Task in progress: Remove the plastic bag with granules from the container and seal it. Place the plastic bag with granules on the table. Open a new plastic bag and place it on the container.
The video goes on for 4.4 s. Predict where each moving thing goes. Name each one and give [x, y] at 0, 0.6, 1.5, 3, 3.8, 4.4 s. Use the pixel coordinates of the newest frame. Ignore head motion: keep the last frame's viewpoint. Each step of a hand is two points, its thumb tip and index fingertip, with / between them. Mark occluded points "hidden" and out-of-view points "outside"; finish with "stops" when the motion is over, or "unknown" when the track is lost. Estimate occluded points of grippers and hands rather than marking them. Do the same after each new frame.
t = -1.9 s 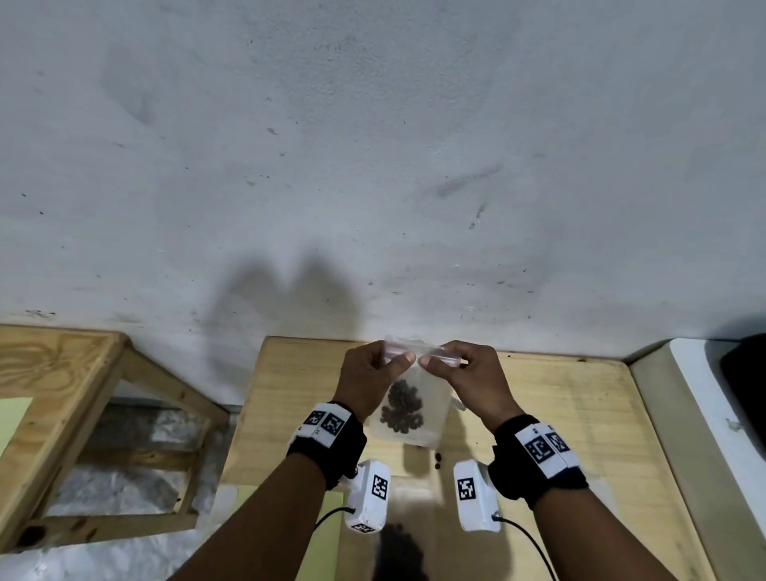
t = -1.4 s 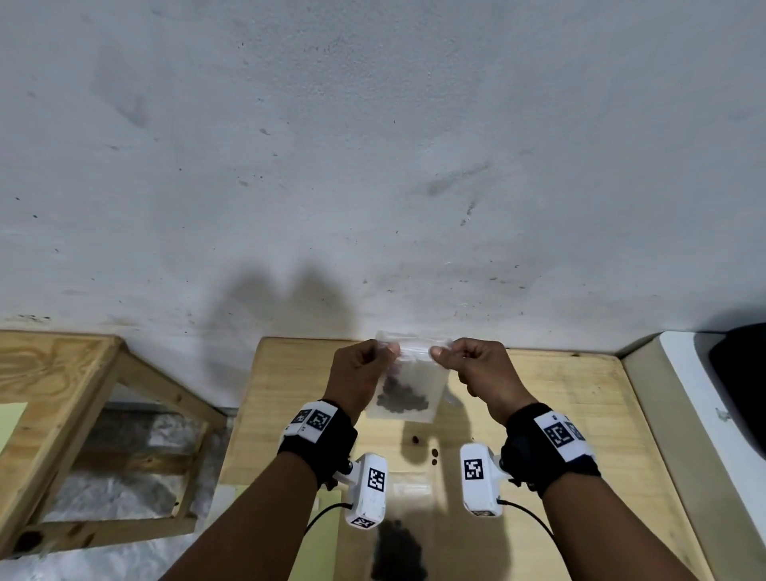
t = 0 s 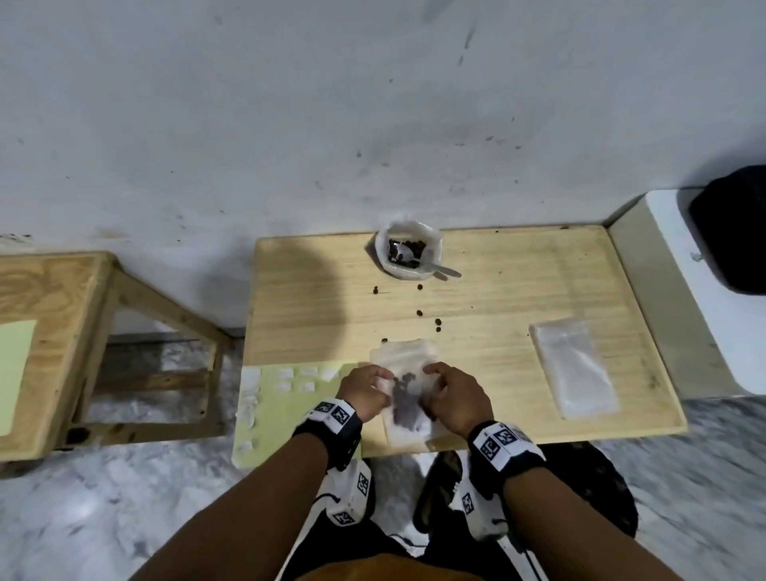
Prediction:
clear zip bag: [574, 368] [574, 368] [584, 362] [419, 270] [424, 238] [431, 250]
left hand: [385, 404]/[396, 384] [516, 357]/[511, 357] [564, 366]/[558, 357] [408, 264]/[406, 280] [438, 284]/[408, 208] [441, 291]/[426, 220]
right hand: [426, 401]/[423, 372] [566, 370]/[573, 354] [602, 369]/[606, 361] [413, 280]/[422, 284] [430, 238]/[449, 228] [432, 256]/[430, 247]

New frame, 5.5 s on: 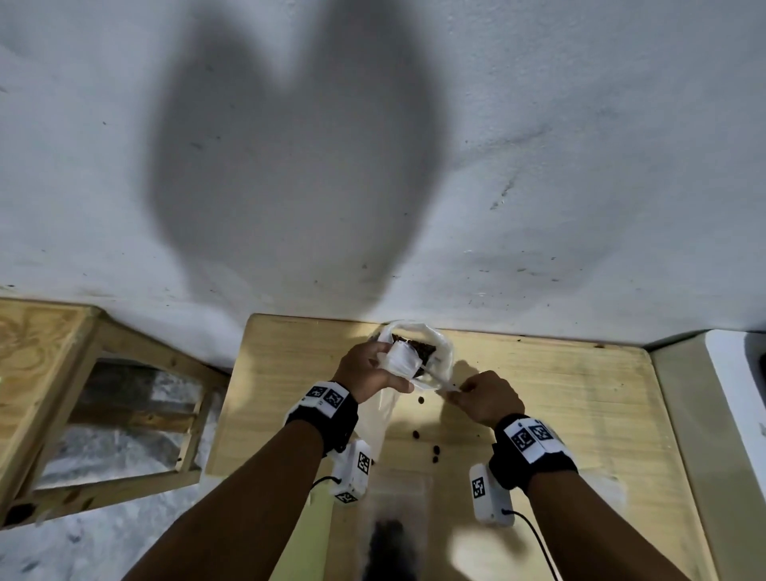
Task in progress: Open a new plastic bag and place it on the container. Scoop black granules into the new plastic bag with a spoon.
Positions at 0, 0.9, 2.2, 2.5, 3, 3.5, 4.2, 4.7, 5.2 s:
metal spoon: [443, 383] [447, 357] [447, 361] [458, 361] [457, 354] [458, 354] [445, 369] [464, 347] [459, 348]
right hand: [443, 393]/[463, 407] [465, 356]/[476, 365] [452, 374]/[462, 376] [472, 371]/[483, 376] [476, 354]/[494, 364] [474, 359]/[484, 372] [445, 375]/[466, 388] [496, 353]/[507, 358] [480, 350]/[505, 363]

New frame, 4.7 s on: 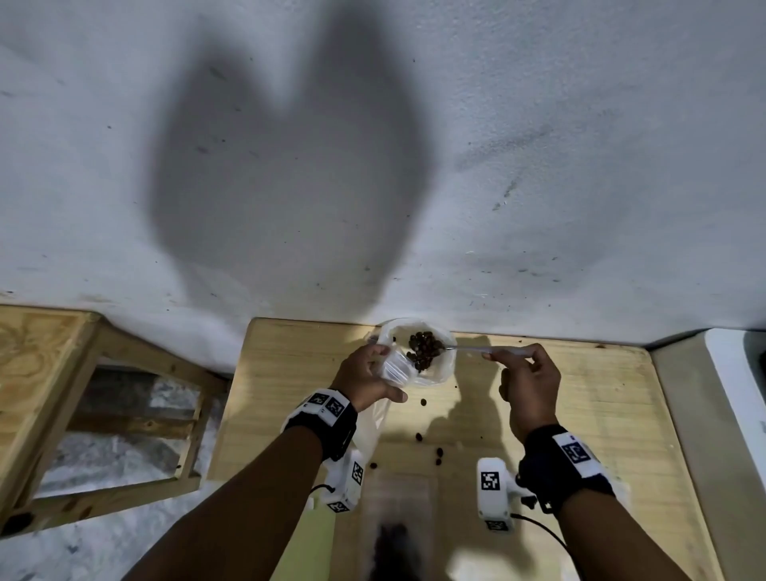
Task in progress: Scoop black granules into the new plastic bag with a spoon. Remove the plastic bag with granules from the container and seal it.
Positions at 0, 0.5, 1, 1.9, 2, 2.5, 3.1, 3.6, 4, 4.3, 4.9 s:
clear zip bag: [388, 386] [388, 388] [392, 389] [389, 384] [388, 384] [388, 385] [387, 386] [380, 391] [404, 395] stops
metal spoon: [467, 349] [462, 349] [434, 358] [443, 367] [450, 365] [463, 347] [458, 358] [438, 368] stops
left hand: [406, 396]/[388, 348] [408, 399]/[389, 350] [409, 403]/[392, 354] [410, 394]/[392, 349] [412, 391]/[390, 349] [415, 397]/[393, 350] [417, 403]/[390, 354] [406, 410]/[375, 354] [425, 398]/[397, 341] [388, 347]/[383, 362] [403, 350]/[403, 362]
right hand: [498, 354]/[510, 360] [482, 351]/[508, 364] [442, 366]/[462, 380] [453, 378]/[473, 383] [464, 378]/[482, 382] [490, 351]/[511, 354] [488, 357]/[495, 367] [477, 375]/[490, 360] [432, 372]/[441, 379] [436, 356]/[448, 329] [420, 357]/[431, 360]

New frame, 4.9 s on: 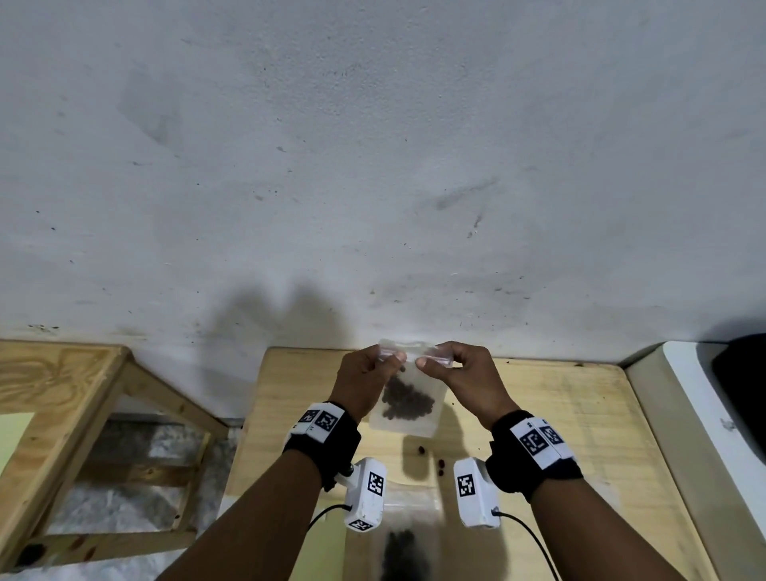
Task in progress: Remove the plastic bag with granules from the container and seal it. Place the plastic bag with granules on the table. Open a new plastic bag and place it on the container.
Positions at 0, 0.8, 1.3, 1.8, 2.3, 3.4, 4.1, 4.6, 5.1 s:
clear zip bag: [409, 389] [399, 390] [400, 496] [404, 555] stops
clear zip bag: [606, 495] [606, 495] [606, 495] [606, 495] [582, 535] [493, 492] [386, 452] [398, 424] [416, 383]
left hand: [405, 353]/[405, 365] [384, 347]/[386, 362] [368, 489]/[378, 472] [381, 522]/[382, 517] [563, 525]/[553, 520] [481, 467]/[506, 468] [377, 440]/[363, 457] [384, 408]/[375, 429] [437, 429]/[400, 353]
right hand: [419, 359]/[428, 362] [422, 352]/[440, 357] [427, 503]/[418, 480] [419, 566]/[425, 527] [587, 539]/[621, 525] [539, 487]/[529, 475] [380, 458]/[383, 458] [395, 423]/[401, 432] [434, 395]/[443, 384]

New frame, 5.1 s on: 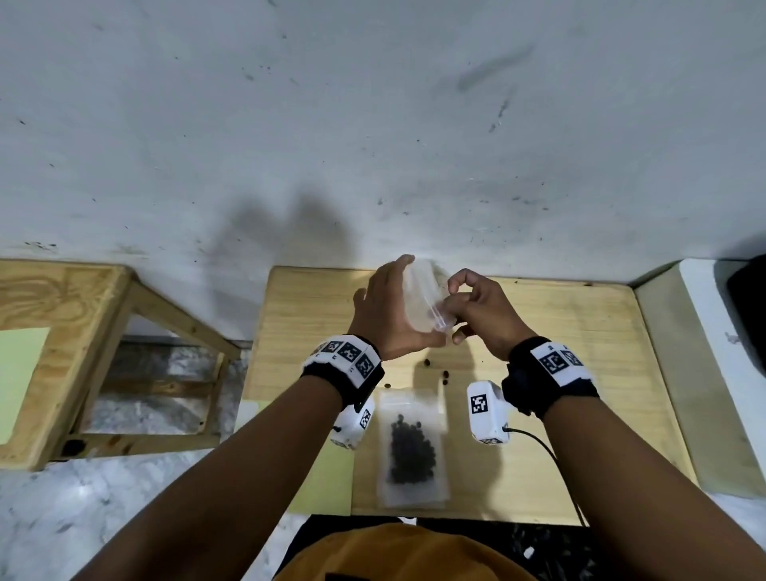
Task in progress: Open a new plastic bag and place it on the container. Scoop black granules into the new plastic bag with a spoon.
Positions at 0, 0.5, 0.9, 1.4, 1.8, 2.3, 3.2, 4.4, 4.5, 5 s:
clear zip bag: [425, 297] [430, 301] [432, 311] [424, 316] [423, 321] [426, 318] [399, 310] [400, 297] [399, 299] [407, 299]
metal spoon: [432, 296] [432, 296] [432, 296] [432, 296] [432, 296] [432, 296] [441, 298] [464, 291] [463, 292] [453, 311]
left hand: [446, 337]/[409, 266] [427, 348]/[416, 268] [441, 359]/[423, 275] [431, 350]/[426, 284] [425, 366]/[417, 292] [423, 363]/[422, 287] [418, 333]/[395, 293] [424, 314]/[398, 282] [422, 318]/[398, 283] [424, 325]/[404, 288]
right hand: [443, 306]/[453, 295] [446, 304]/[433, 296] [430, 320]/[432, 312] [439, 325]/[421, 314] [443, 331]/[416, 307] [427, 330]/[416, 318] [451, 300]/[452, 292] [475, 287]/[485, 293] [474, 290]/[484, 296] [465, 307]/[472, 312]

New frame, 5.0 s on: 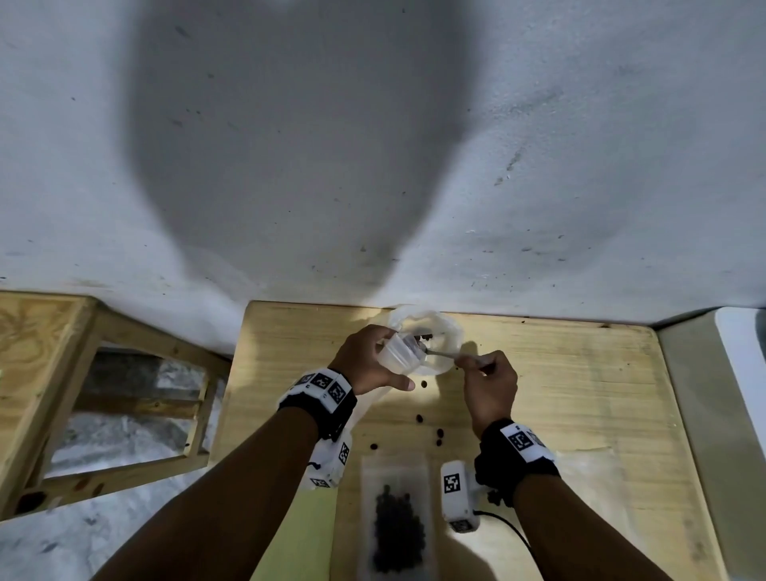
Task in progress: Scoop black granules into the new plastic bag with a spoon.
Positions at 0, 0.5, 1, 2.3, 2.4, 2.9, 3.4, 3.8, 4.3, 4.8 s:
metal spoon: [450, 355] [459, 349] [462, 336] [443, 360] [443, 357] [460, 347] [453, 340] [471, 346] [455, 357] [451, 356]
right hand: [463, 360]/[471, 367] [482, 359]/[492, 365] [489, 336]/[505, 345] [440, 363]/[455, 371] [446, 362]/[462, 373] [485, 359]/[503, 367] [465, 340]/[490, 349] [491, 347]/[503, 359] [475, 363]/[488, 378] [464, 359]/[477, 373]

